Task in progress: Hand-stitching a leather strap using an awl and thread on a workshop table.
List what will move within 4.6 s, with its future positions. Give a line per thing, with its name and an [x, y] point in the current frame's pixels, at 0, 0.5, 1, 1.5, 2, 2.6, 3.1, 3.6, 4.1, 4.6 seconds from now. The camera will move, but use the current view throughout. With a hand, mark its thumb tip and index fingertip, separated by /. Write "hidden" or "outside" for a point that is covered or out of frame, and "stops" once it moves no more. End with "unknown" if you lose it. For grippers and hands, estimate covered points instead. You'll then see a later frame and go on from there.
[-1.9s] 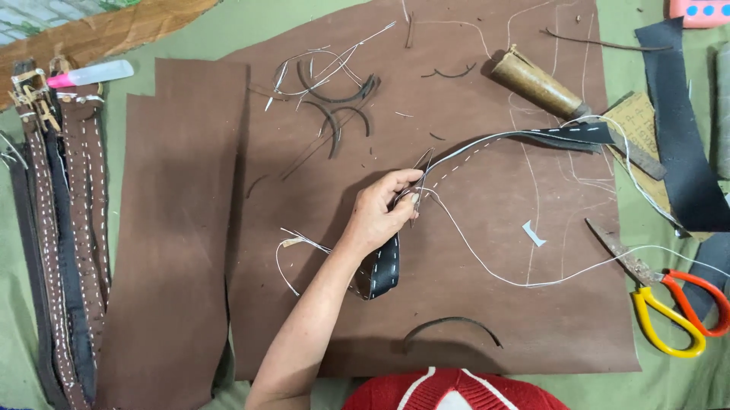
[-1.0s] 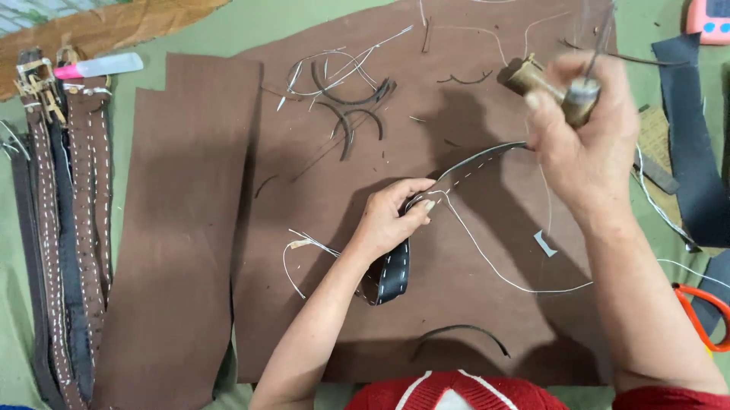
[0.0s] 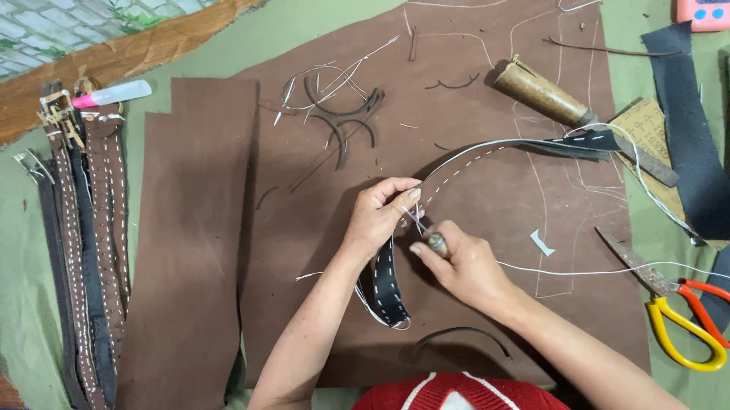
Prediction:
brown and black stitched leather strap: [424, 196] [425, 198] [434, 206] [439, 214] [449, 221] [480, 239] [482, 237] [484, 232] [487, 232] [463, 213]
wooden-handled awl: [436, 241] [482, 229] [465, 228] [459, 226] [474, 228] hidden hidden hidden hidden hidden
long white stitching thread: [542, 272] [460, 251] [563, 278] [566, 281] [576, 274] [591, 270] [586, 266] [576, 260] [581, 268] [575, 267]
left hand: [418, 193]/[419, 182] [416, 195]/[417, 187] [421, 205]/[423, 196] [425, 212]/[428, 202] [438, 223]/[441, 213] [473, 238]/[479, 223] [474, 235]/[479, 221] [475, 230]/[480, 218] [477, 228]/[484, 216] [457, 213]/[465, 198]
right hand: [422, 253]/[429, 236] [477, 246]/[474, 225] [452, 239]/[450, 223] [447, 229]/[445, 223] [469, 241]/[451, 199] [482, 196]/[451, 216] [490, 199]/[459, 215] [494, 194]/[465, 203] [503, 197]/[471, 204] [474, 250]/[478, 240]

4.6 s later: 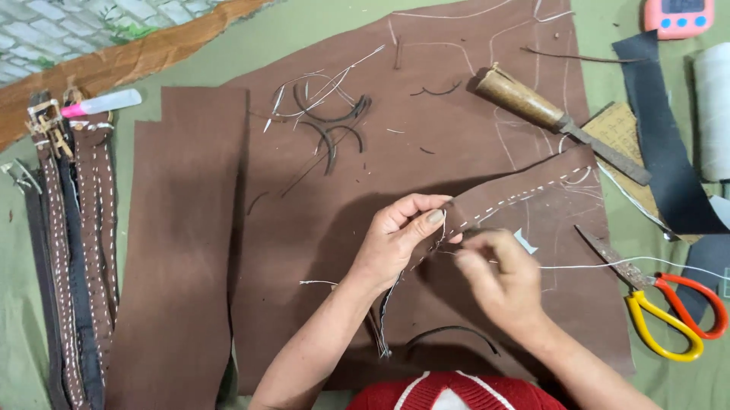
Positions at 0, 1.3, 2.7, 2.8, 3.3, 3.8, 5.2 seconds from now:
brown and black stitched leather strap: [453, 218] [466, 241] [467, 256] [471, 260] [443, 229] [454, 239] [458, 288]
wooden-handled awl: hidden hidden hidden hidden [471, 236] [466, 257] [477, 304]
long white stitching thread: [561, 268] [463, 215] [474, 200] [475, 177] [462, 128] [465, 132] [462, 158]
left hand: [448, 217]/[455, 203] [454, 234]/[461, 223] [455, 264]/[470, 224] [457, 267]/[477, 234] [434, 233]/[440, 210] [440, 237]/[448, 215] [446, 269]/[457, 262]
right hand: [465, 254]/[469, 244] [467, 200]/[467, 204] [495, 155]/[504, 155] [494, 118]/[506, 116] [510, 205]/[530, 208] [441, 255]/[456, 266] [460, 317]/[446, 319]

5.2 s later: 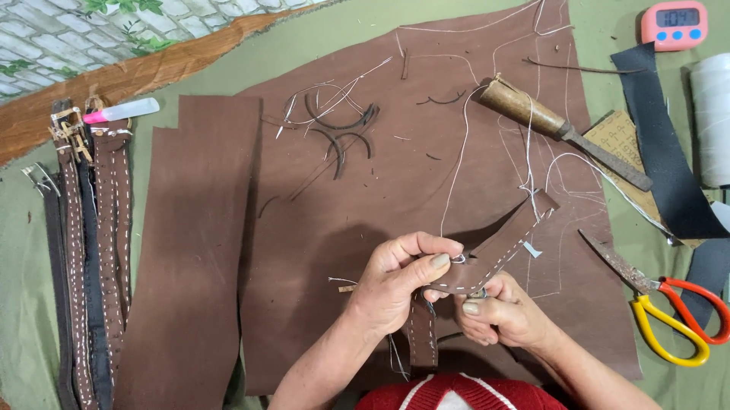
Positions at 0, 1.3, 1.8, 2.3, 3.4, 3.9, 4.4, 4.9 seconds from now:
brown and black stitched leather strap: [459, 277] [461, 296] [462, 298] [462, 284] [457, 282] [447, 273] [451, 268] [454, 265]
wooden-handled awl: [477, 295] hidden hidden hidden hidden [489, 283] [490, 281] [487, 277]
long white stitching thread: [461, 154] [461, 167] [463, 172] [458, 173] [453, 175] [445, 165] [447, 165] [452, 164]
left hand: [447, 259]/[457, 253] [448, 274]/[458, 267] [447, 277]/[457, 267] [459, 301]/[456, 263] [445, 282]/[452, 268] [431, 258]/[435, 252] [436, 261]/[437, 256] [432, 261]/[439, 260]
right hand: [460, 307]/[448, 310] [470, 300]/[481, 288] [482, 280]/[486, 285] [488, 285]/[493, 286] [479, 297]/[475, 287] [477, 290]/[490, 290] [475, 287]/[482, 278] [471, 281]/[481, 273]

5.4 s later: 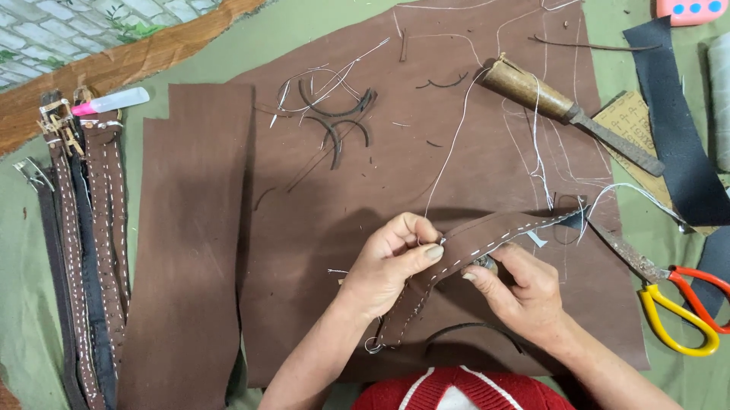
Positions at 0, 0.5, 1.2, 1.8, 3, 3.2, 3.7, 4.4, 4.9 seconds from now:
brown and black stitched leather strap: [449, 253] [451, 255] [451, 263] [450, 246] [425, 199] [427, 201] [424, 204] [426, 204] [431, 207]
wooden-handled awl: [485, 264] [488, 266] [487, 270] [481, 260] [495, 228] [481, 215] [446, 224] [472, 223] [460, 225]
long white stitching thread: [451, 150] [449, 152] [451, 150] [453, 148] [455, 131] [453, 129] [449, 135] stops
left hand: [438, 251]/[430, 240] [440, 258]/[449, 243] [439, 266]/[449, 245] [439, 232]/[442, 233] [416, 198]/[417, 205] [421, 199]/[420, 206] [426, 212]/[424, 205] [424, 215]/[423, 205] [432, 219]/[431, 207]
right hand: [471, 270]/[480, 262] [473, 269]/[484, 265] [475, 272]/[485, 271] [464, 261]/[488, 255] [475, 237]/[480, 221] [457, 224]/[463, 211] [438, 219]/[441, 217] [447, 218]/[458, 221] [452, 218]/[451, 221]

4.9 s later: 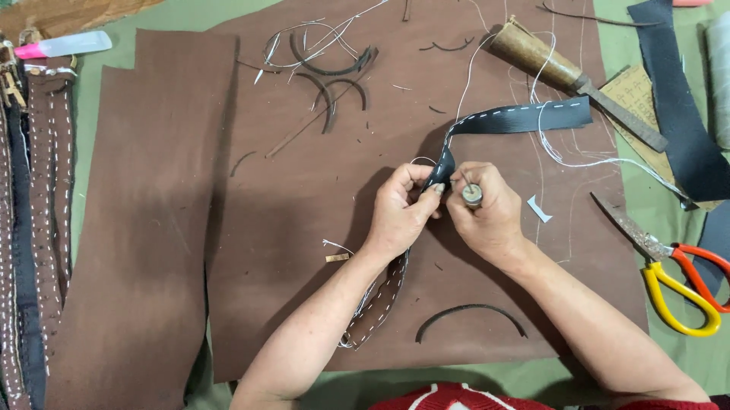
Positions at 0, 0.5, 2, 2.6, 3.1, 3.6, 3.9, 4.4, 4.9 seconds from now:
brown and black stitched leather strap: [440, 174] [451, 176] [414, 153] [410, 146] [415, 148] [416, 147] [418, 151] [405, 145] [393, 148]
wooden-handled awl: [471, 194] [502, 184] [462, 171] [474, 145] [446, 170] [470, 168] [452, 176] [493, 145] [433, 160]
long white stitching thread: [464, 95] [466, 94] [461, 117] [442, 163] [460, 123] [458, 123] [462, 126] [450, 166] [460, 134]
left hand: [440, 187]/[439, 174] [450, 188]/[448, 175] [413, 163]/[410, 154] [411, 158]/[409, 150] [415, 162]/[411, 151] [413, 162]/[410, 154] [417, 165]/[413, 155] [406, 156]/[402, 150] [394, 149]/[389, 142]
right hand: [462, 187]/[462, 189] [476, 189]/[485, 186] [443, 168]/[452, 165] [456, 144]/[460, 142] [435, 161]/[441, 165] [448, 159]/[458, 163] [440, 166]/[447, 169] [466, 136]/[479, 130] [433, 176]/[423, 152]

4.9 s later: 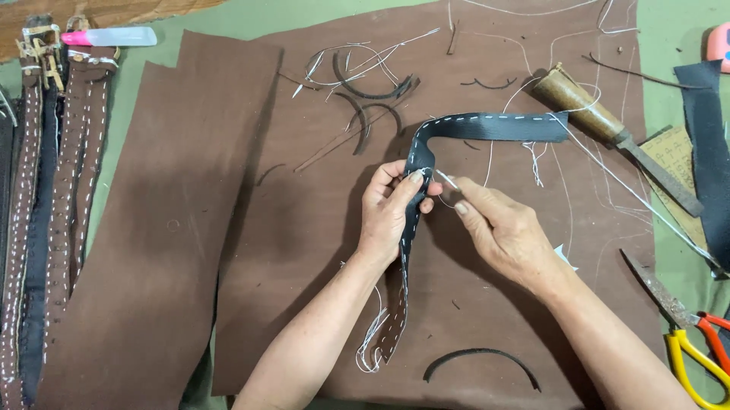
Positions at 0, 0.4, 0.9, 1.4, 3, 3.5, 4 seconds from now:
brown and black stitched leather strap: [419, 173] [421, 173] [423, 172] [437, 175] [431, 171] [432, 174] [442, 177]
wooden-handled awl: [459, 191] [455, 194] [455, 193] [462, 194] hidden hidden [498, 122]
long white stitching thread: [488, 169] [489, 170] [488, 168] [490, 168] hidden [523, 223] [525, 226]
left hand: [420, 175]/[416, 166] [423, 178]/[418, 168] [424, 180]/[420, 170] [436, 186]/[434, 176] [428, 184]/[427, 176] [429, 186]/[428, 179] [435, 193]/[435, 188]

